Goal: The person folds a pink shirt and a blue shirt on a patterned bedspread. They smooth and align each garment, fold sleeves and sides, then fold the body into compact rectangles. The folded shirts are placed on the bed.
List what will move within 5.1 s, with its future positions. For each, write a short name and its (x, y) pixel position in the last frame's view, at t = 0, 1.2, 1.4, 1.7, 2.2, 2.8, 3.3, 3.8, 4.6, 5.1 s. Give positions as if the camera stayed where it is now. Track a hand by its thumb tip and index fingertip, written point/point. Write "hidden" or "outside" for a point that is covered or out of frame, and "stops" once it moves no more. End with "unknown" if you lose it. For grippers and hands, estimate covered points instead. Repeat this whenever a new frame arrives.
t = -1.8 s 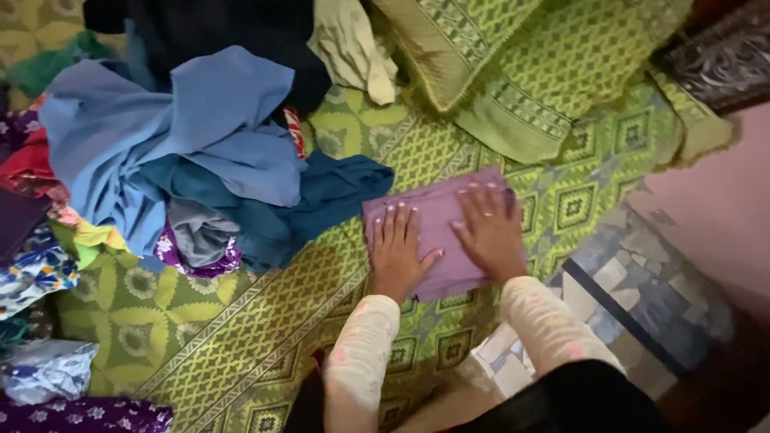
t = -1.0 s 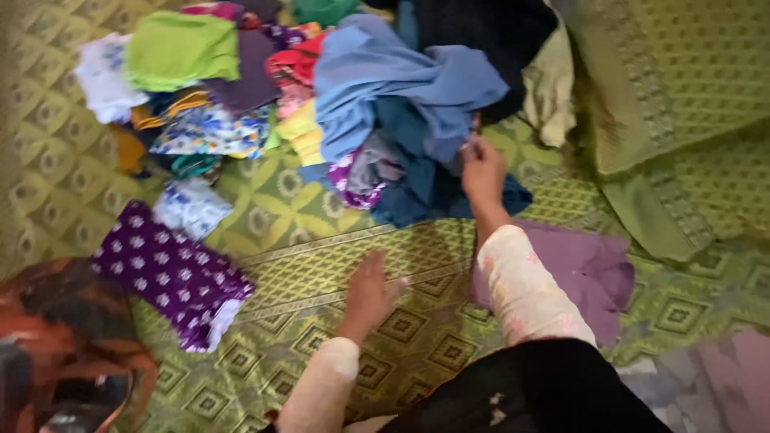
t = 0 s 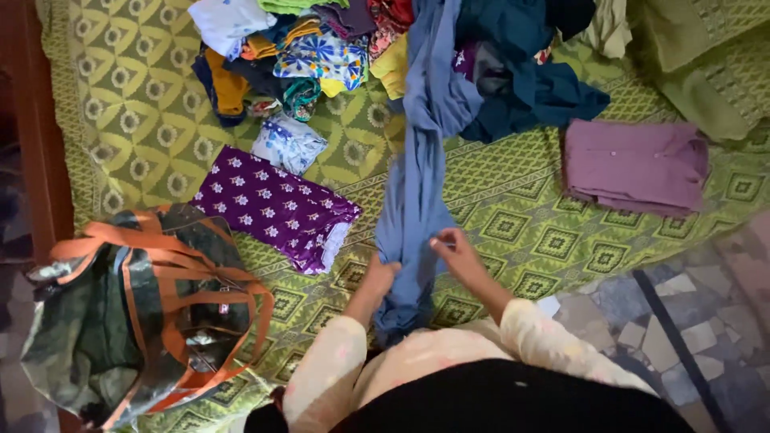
light blue shirt: (417, 180) (411, 190) (418, 190) (409, 188) (406, 182) (391, 196) (365, 182) (372, 177) (360, 218) (279, 242)
left hand: (399, 265)/(399, 253) (407, 276)/(399, 251) (422, 278)/(412, 257) (420, 219)/(403, 212) (412, 219)/(404, 209) (367, 196)/(367, 197) (304, 147)/(295, 145) (367, 217)/(377, 220) (341, 272)/(339, 270) (196, 286)/(209, 273)
right hand: (430, 245)/(432, 240) (439, 178)/(458, 171) (439, 176)/(448, 171) (428, 160)/(415, 168) (425, 147)/(415, 140) (388, 250)/(384, 209) (406, 204)/(407, 179) (370, 240)/(368, 207) (359, 341)/(356, 319) (348, 315)/(363, 328)

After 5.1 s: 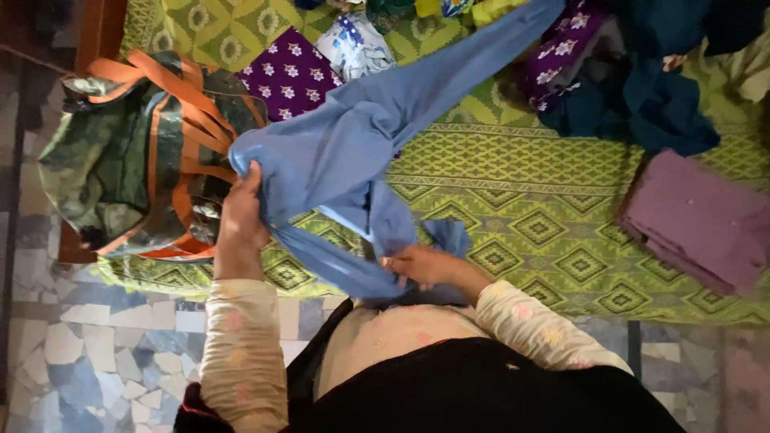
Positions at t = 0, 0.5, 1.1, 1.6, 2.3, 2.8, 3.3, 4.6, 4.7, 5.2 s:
light blue shirt: (343, 156) (317, 165) (328, 139) (443, 178) (457, 167) (484, 192) (506, 194) (503, 189) stops
left hand: (252, 163)/(265, 156) (227, 142)/(270, 129) (164, 126)/(196, 109) (325, 232)/(331, 234) (394, 249)/(395, 227) (416, 276)/(439, 263) (446, 275)/(448, 256) (432, 212)/(432, 223) (432, 212)/(436, 217) (417, 204)/(419, 203)
right hand: (384, 260)/(388, 277) (381, 142)/(403, 127) (539, 156)/(533, 151) (514, 246)/(550, 231) (366, 181)/(398, 148) (511, 225)/(507, 228) (443, 180)/(444, 189) (448, 203)/(453, 205) (448, 202)/(450, 205) (452, 197)/(450, 198)

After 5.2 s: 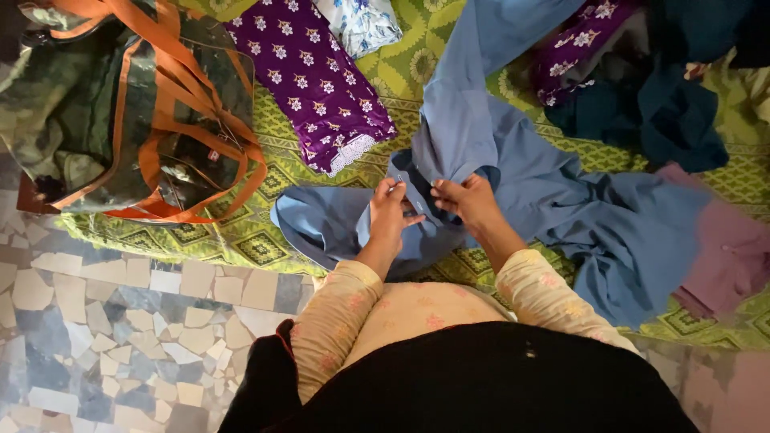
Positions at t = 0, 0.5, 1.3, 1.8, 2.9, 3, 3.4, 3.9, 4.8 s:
left hand: (402, 184)/(404, 182) (426, 205)/(403, 191) (415, 195)/(417, 195) (420, 199)/(416, 196) (404, 194)/(402, 191) (408, 194)/(407, 191) (407, 194)/(414, 191) (413, 195)/(416, 193) (416, 199)/(416, 199)
right hand: (441, 180)/(438, 180) (431, 190)/(431, 185) (426, 190)/(428, 183) (429, 193)/(441, 196) (413, 204)/(418, 211) (410, 207)/(424, 204) (418, 195)/(433, 199) (423, 193)/(422, 195) (433, 200)/(430, 196)

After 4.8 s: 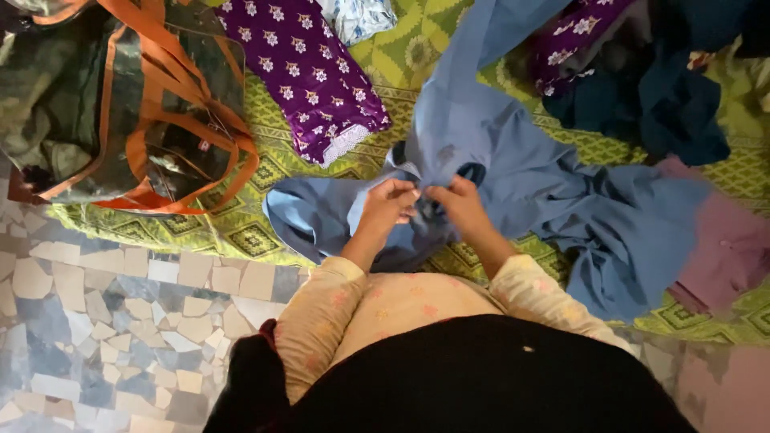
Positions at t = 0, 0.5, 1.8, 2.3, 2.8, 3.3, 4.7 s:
left hand: (412, 187)/(413, 186) (416, 202)/(409, 202) (394, 178)/(395, 174) (412, 186)/(414, 186) (419, 189)/(420, 182) (419, 184)/(420, 179) (406, 165)/(388, 136)
right hand: (430, 187)/(426, 183) (475, 210)/(466, 209) (452, 178)/(450, 170) (437, 183)/(437, 185) (434, 183)/(437, 182) (434, 183)/(436, 181) (447, 162)/(446, 157)

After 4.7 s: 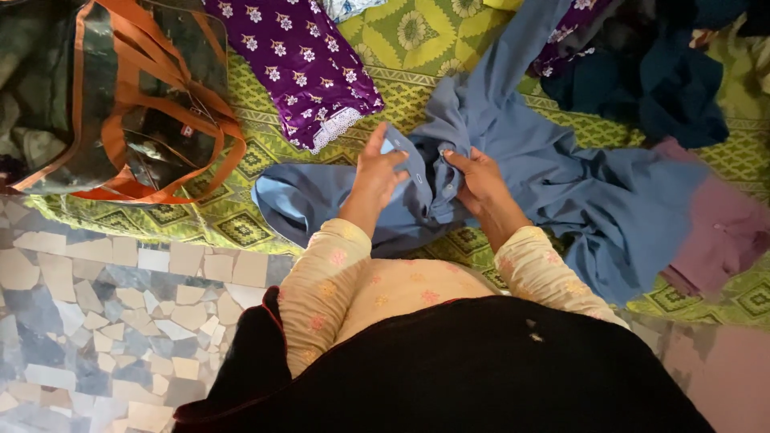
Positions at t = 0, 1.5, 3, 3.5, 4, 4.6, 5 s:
light blue shirt: (505, 162) (503, 162) (501, 157) (500, 158) (500, 159) (502, 159) (464, 162)
left hand: (404, 155)/(386, 125) (419, 160)/(415, 158) (414, 172)/(411, 159) (409, 159)/(402, 158) (408, 156)/(402, 156) (411, 157)/(404, 155) (376, 143)/(362, 132)
right hand: (446, 153)/(445, 148) (426, 156)/(429, 154) (421, 168)/(413, 154) (414, 163)/(419, 155) (414, 158)/(421, 152) (415, 157)/(424, 155) (466, 144)/(473, 119)

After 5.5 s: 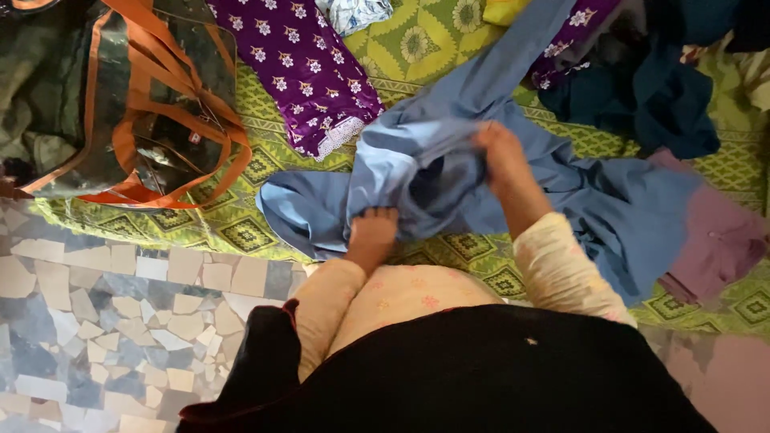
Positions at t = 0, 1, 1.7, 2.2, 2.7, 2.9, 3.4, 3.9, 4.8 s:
light blue shirt: (463, 180) (407, 140) (431, 120) (454, 89) (430, 24) (411, 97) (427, 127) (457, 154) (453, 162)
left hand: (392, 235)/(391, 219) (355, 191)/(361, 186) (351, 171)/(356, 163) outside (175, 29)/(117, 18) (232, 151)/(207, 126) (469, 215)/(489, 199) (467, 245)/(479, 231) (410, 232)/(420, 223)
right hand: (474, 137)/(468, 131) (472, 192)/(472, 175) (532, 186)/(529, 178) (669, 61)/(678, 47) (688, 79)/(682, 75) (539, 170)/(537, 160) (501, 218)/(505, 202) (711, 272)/(712, 265) (570, 284)/(581, 281)

